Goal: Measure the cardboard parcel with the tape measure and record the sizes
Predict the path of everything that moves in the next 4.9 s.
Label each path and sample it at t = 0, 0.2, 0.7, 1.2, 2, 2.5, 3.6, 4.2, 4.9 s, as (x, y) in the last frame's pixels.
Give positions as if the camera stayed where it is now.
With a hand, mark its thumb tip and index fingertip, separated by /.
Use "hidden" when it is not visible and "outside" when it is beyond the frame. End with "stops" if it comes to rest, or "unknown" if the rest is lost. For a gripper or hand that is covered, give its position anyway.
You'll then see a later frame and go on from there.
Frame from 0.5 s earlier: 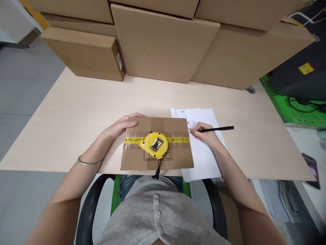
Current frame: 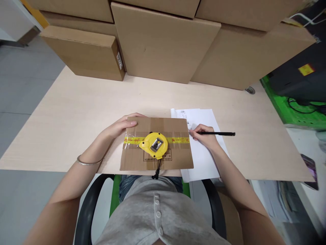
yellow tape measure: (155, 144) (155, 144) (155, 144) (155, 144) (155, 144) (155, 143) (208, 137) (208, 138) (210, 120)
black pen: (215, 133) (213, 132) (211, 131) (211, 131) (188, 131) stops
left hand: (138, 124)/(146, 119) (138, 124)/(146, 120) (138, 124)/(146, 119) (138, 123)/(146, 119) (138, 124)/(146, 119) (130, 121)/(138, 113) (128, 139)/(135, 126) (127, 137)/(135, 124) (127, 129)/(141, 123)
right hand: (187, 130)/(197, 135) (187, 131)/(195, 135) (186, 132)/(193, 136) (186, 132)/(193, 136) (195, 118)/(197, 122) (151, 155)/(156, 135) (205, 144)/(199, 130) (202, 146)/(200, 133) (202, 121)/(199, 117)

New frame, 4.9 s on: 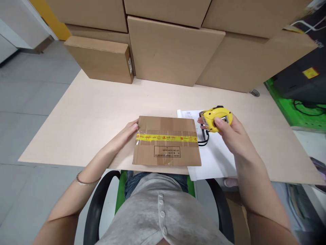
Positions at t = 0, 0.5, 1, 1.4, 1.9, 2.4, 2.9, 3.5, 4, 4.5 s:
small SF cardboard parcel: (167, 141) (175, 127) (176, 130) (173, 132) (175, 128) (176, 128) (173, 132) (179, 143) (177, 144) (177, 146)
yellow tape measure: (218, 119) (246, 129) (221, 115) (146, 117) (226, 118) (231, 122) (165, 119) (185, 101) (176, 106) (171, 106)
left hand: (139, 127)/(151, 122) (143, 136)/(138, 97) (124, 135)/(145, 108) (131, 114)/(147, 114) (143, 124)/(148, 116) (142, 123)/(147, 117) (140, 129)/(146, 117) (163, 157)/(169, 137) (161, 115)/(166, 105) (153, 103)/(167, 104)
right hand: (210, 119)/(207, 116) (240, 127)/(233, 119) (204, 125)/(214, 97) (142, 126)/(136, 113) (215, 127)/(213, 113) (224, 130)/(223, 118) (161, 130)/(153, 118) (175, 110)/(179, 91) (169, 116)/(165, 99) (165, 115)/(157, 99)

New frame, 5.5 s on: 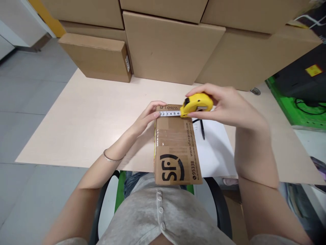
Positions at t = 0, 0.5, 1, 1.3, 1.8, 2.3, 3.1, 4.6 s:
small SF cardboard parcel: (177, 144) (153, 138) (150, 136) (155, 139) (163, 145) (165, 148) (165, 148) (163, 151)
yellow tape measure: (197, 105) (200, 101) (219, 115) (182, 152) (167, 146) (162, 147) stops
black pen: (202, 129) (202, 129) (202, 129) (202, 129) (202, 129) (202, 123) (224, 131) (217, 135)
left hand: (161, 115)/(166, 106) (141, 115)/(150, 103) (147, 121)/(152, 103) unknown
right hand: (187, 117)/(184, 99) (189, 109)/(193, 86) (201, 122)/(207, 95) (166, 156)/(164, 132) (159, 147)/(159, 131) (199, 129)/(206, 138) (201, 127)/(205, 132) (193, 133)/(199, 138)

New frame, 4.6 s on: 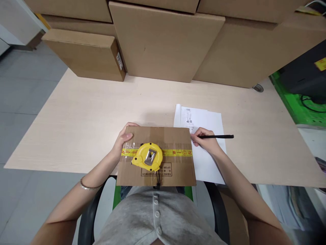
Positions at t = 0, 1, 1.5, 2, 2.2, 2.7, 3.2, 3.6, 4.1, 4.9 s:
black pen: (214, 137) (214, 137) (214, 137) (215, 137) (214, 137) (214, 137) (215, 137) (215, 137) (214, 137) (205, 129)
right hand: (189, 135)/(196, 139) (188, 136)/(197, 141) (188, 136)/(197, 141) (189, 136)/(197, 141) (189, 136)/(197, 141) (188, 137)/(197, 141) (189, 136)/(197, 141) (189, 138)/(198, 142) (189, 138)/(197, 142) (197, 132)/(207, 144)

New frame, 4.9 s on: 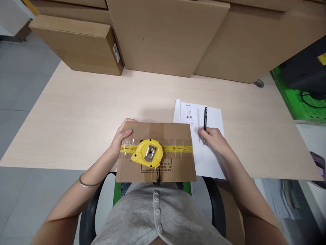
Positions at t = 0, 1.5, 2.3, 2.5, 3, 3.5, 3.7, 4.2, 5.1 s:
small SF cardboard parcel: (156, 152) (148, 158) (156, 152) (157, 152) (156, 153) (152, 150) (161, 137) (152, 149) (155, 140)
yellow tape measure: (149, 153) (144, 146) (213, 145) (214, 146) (193, 143) (231, 137) (266, 146) (159, 119) (230, 127)
black pen: (205, 125) (187, 127) stops
left hand: (133, 130)/(135, 125) (123, 145)/(135, 133) (127, 146)/(133, 133) (126, 146)/(133, 133) (112, 148)/(132, 131) (113, 145)/(118, 113) (129, 165)/(109, 111) (89, 131)/(124, 110) (127, 130)/(131, 120)
right hand: (196, 128)/(206, 140) (137, 158)/(125, 146) (209, 155)/(214, 140) (208, 154)/(206, 138) (189, 154)/(188, 141) (218, 140)/(215, 129) (254, 147)/(245, 129) (142, 140)/(144, 112) (219, 136)/(219, 121)

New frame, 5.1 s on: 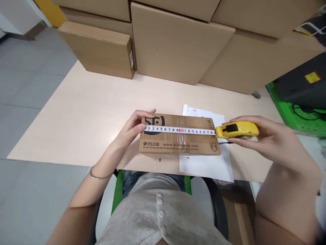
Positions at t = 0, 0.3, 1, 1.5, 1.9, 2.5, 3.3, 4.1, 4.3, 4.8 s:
small SF cardboard parcel: (179, 135) (181, 134) (176, 142) (170, 138) (175, 148) (179, 147) (182, 150) (157, 145) (165, 144) (167, 146)
yellow tape measure: (237, 130) (240, 132) (163, 127) (188, 105) (181, 103) (216, 118) (183, 112) (183, 128) (177, 137) (175, 141)
black pen: (202, 126) (202, 126) (202, 126) (202, 126) (202, 126) (202, 126) (202, 126) (206, 132) (207, 133) (209, 135)
left hand: (145, 127)/(148, 118) (145, 126)/(149, 118) (141, 142)/(149, 123) (148, 132)/(152, 109) (155, 109)/(171, 108) (167, 112)/(173, 110) (166, 123)/(172, 109) (156, 119)/(165, 115) (167, 120)/(176, 122) (161, 107)/(170, 116)
right hand: (229, 137)/(229, 123) (231, 139)/(231, 125) (162, 140)/(157, 123) (180, 116)/(183, 98) (173, 117)/(175, 94) (208, 129)/(207, 112) (180, 124)/(176, 109) (180, 138)/(181, 114) (174, 146)/(175, 126) (202, 119)/(205, 126)

